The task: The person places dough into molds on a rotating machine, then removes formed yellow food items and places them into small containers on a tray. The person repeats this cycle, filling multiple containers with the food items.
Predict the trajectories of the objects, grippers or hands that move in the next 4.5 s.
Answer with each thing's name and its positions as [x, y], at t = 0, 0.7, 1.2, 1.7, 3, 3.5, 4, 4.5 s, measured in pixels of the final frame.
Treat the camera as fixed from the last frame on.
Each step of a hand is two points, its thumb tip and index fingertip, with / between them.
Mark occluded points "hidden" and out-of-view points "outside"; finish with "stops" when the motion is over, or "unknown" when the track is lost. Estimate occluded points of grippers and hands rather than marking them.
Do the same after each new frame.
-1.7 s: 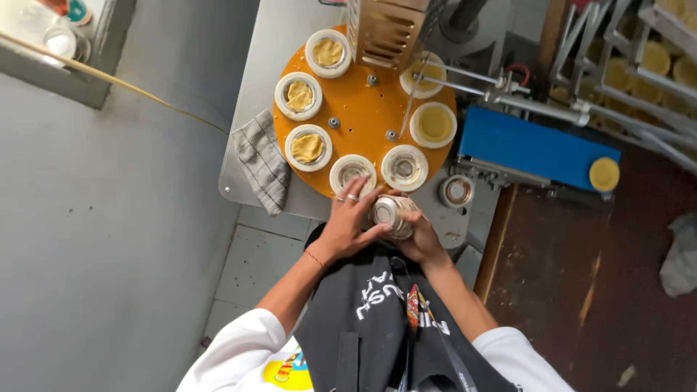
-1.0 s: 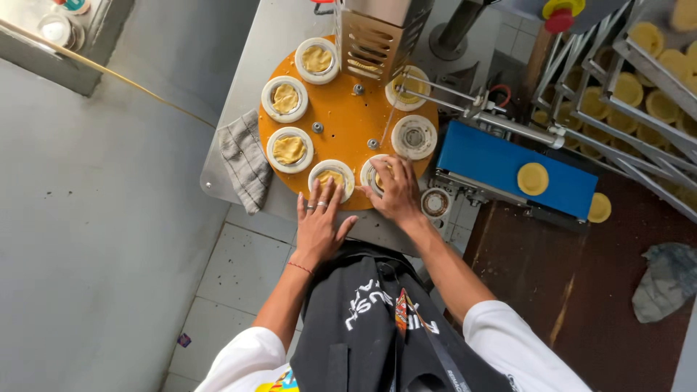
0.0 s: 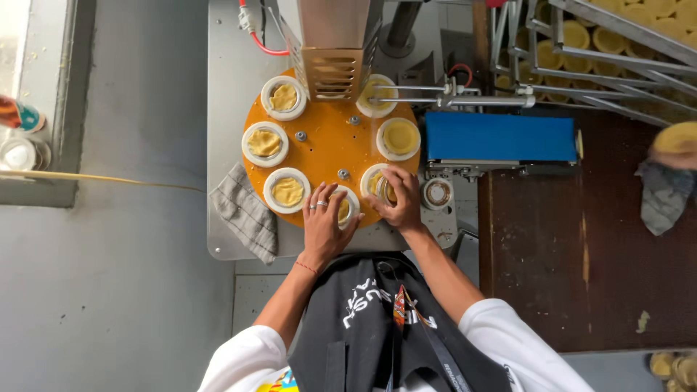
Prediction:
stack of metal tart tins: [387, 189] [389, 133] [409, 180] [445, 178] [478, 199] [424, 133] hidden hidden
yellow tart shell: hidden hidden hidden hidden [428, 132] [536, 134] [475, 169] [475, 195]
left hand: [363, 216]/[346, 194] [375, 203]/[357, 188] [410, 207]/[380, 169] [402, 216]/[401, 181] [483, 204]/[487, 190] [443, 150]/[446, 127] [438, 153]/[444, 139] [459, 181]/[477, 178]
right hand: [365, 197]/[384, 171] [377, 136]/[389, 113] [389, 201]/[400, 168] [460, 166]/[455, 159] [490, 162]/[524, 140] [495, 150]/[538, 131] [455, 195]/[494, 141] [516, 167]/[488, 142]

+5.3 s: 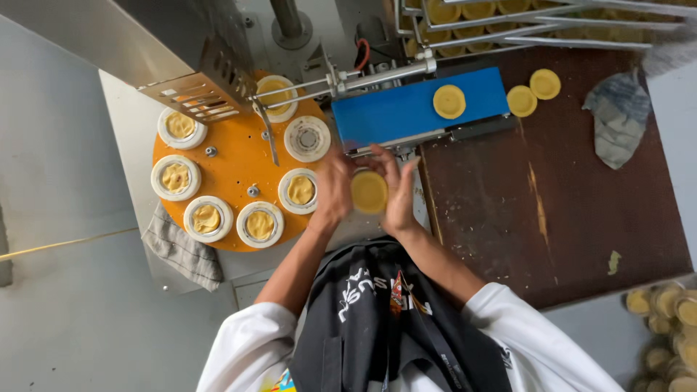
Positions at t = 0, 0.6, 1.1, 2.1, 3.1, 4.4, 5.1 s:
yellow tart shell: [368, 192] [402, 198] [423, 190] [456, 190] stops
yellow tart shell: hidden hidden hidden [316, 140] [431, 119] [389, 195] [404, 203]
left hand: [341, 150]/[361, 161] [374, 182]/[418, 179] [400, 203]/[413, 157] [406, 201]/[406, 197] [390, 179]/[387, 173] [361, 167]/[382, 156] [350, 159]/[372, 148]
right hand: [419, 166]/[373, 146] [462, 170]/[432, 142] [471, 183]/[432, 159] [424, 203]/[419, 201] [412, 132]/[451, 100] [447, 172]/[397, 147] [456, 188]/[413, 170]

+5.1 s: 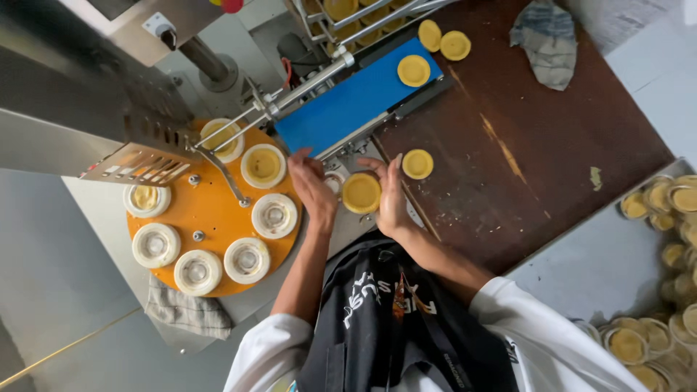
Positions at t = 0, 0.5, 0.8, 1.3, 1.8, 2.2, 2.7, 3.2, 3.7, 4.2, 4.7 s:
yellow tart shell: [362, 193] [369, 208] [413, 174] [454, 134] stops
yellow tart shell: [262, 166] [262, 166] [262, 166] [262, 166] [262, 166] [414, 59] [332, 182] [328, 183] [343, 186] [339, 186] [363, 197]
left hand: [293, 169]/[312, 152] [315, 173]/[333, 168] [338, 175]/[340, 184] [366, 184]/[363, 186] [338, 190]/[335, 193] [349, 184]/[344, 185] [320, 182]/[319, 153] [280, 182]/[284, 160] [325, 172]/[333, 153] [325, 192]/[342, 167] [331, 181]/[341, 164]
right hand: [402, 162]/[361, 160] [391, 171]/[361, 173] [431, 155]/[421, 155] [392, 127]/[414, 108] [372, 113]/[395, 67] [397, 81]/[431, 52] [335, 214]/[339, 144] [363, 147]/[328, 153] [377, 140]/[331, 147] [369, 157]/[341, 144] [408, 139]/[361, 149]

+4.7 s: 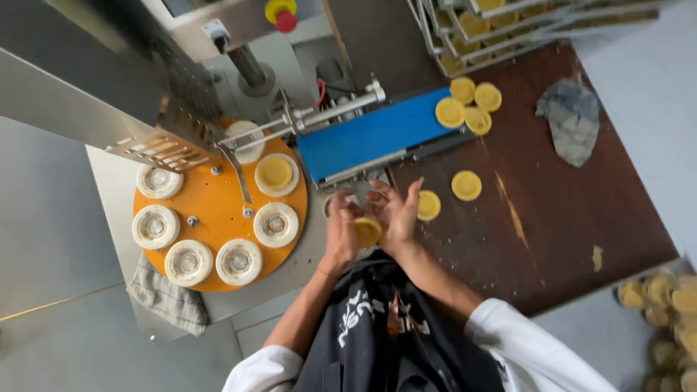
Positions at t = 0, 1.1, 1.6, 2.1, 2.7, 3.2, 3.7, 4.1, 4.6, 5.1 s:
yellow tart shell: [366, 231] [385, 227] [477, 219] stops
yellow tart shell: [277, 173] [277, 173] [277, 173] [424, 131] [361, 199] [358, 210] [368, 207] [373, 197] [375, 215] [377, 212]
left hand: [339, 208]/[351, 192] [344, 187]/[360, 179] [366, 209]/[369, 208] [347, 215]/[346, 214] [340, 195]/[343, 177] [353, 188]/[328, 166] [350, 208]/[381, 210] [369, 216]/[354, 169] [377, 219]/[381, 189] [352, 202]/[351, 188]
right hand: [420, 183]/[373, 182] [411, 196]/[378, 195] [459, 176]/[483, 156] [407, 155]/[445, 107] [356, 227]/[375, 163] [398, 180]/[351, 163] [414, 173]/[381, 151] [415, 191]/[381, 168] [426, 189]/[393, 160] [411, 187]/[382, 178]

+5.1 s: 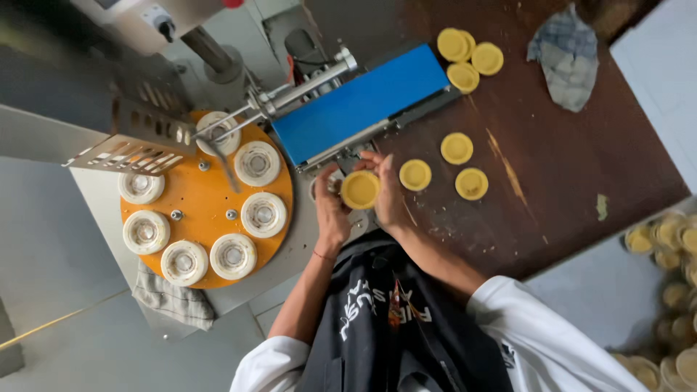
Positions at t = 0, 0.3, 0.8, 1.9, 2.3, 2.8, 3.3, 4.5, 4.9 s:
yellow tart shell: [360, 189] [373, 209] [491, 148] [516, 152] stops
yellow tart shell: [463, 77] [463, 77] [463, 77] [429, 73] [404, 65] [348, 158] [360, 172] [365, 184] [385, 202]
left hand: [333, 182]/[332, 167] [351, 183]/[383, 183] [352, 183]/[358, 187] [357, 177]/[354, 175] [357, 174]/[355, 176] [331, 132]/[331, 108] [338, 147]/[363, 132] [304, 163]/[316, 138] [357, 179]/[403, 172]
right hand: [392, 160]/[362, 153] [410, 153]/[375, 145] [496, 129]/[507, 127] [405, 90]/[451, 54] [387, 75]/[421, 35] [348, 175]/[340, 107] [407, 120]/[359, 94] [409, 150]/[361, 144] [444, 153]/[409, 127]

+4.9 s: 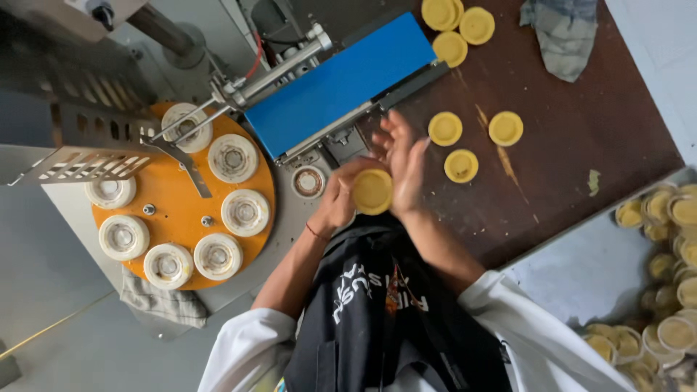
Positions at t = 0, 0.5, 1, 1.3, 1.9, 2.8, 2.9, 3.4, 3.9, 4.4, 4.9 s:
yellow tart shell: [371, 191] [394, 180] [435, 202] [490, 199] stops
stack of dough-filled metal tins: hidden hidden hidden hidden outside [603, 328] [594, 329] [622, 344] [416, 287] [312, 265] [254, 270]
few dough-filled metal tins: hidden hidden hidden hidden hidden [537, 310] [537, 311] [541, 317] [288, 272] [107, 249] [108, 248]
left hand: [336, 180]/[387, 165] [387, 179]/[407, 150] [400, 162]/[412, 177] [412, 209]/[407, 197] [510, 342]/[528, 313] [528, 326]/[555, 310] [536, 322]/[555, 304] [554, 337]/[565, 312] [270, 261]/[286, 250] [133, 239]/[92, 241] [132, 251]/[108, 233]
right hand: [431, 143]/[392, 113] [446, 180]/[425, 138] [462, 199]/[461, 189] [467, 248]/[498, 245] [589, 366]/outside [571, 318]/[619, 320] [565, 318]/[614, 319] [656, 360]/[633, 330] [437, 288]/[421, 255] [320, 260]/[308, 232] [253, 268]/[244, 240]

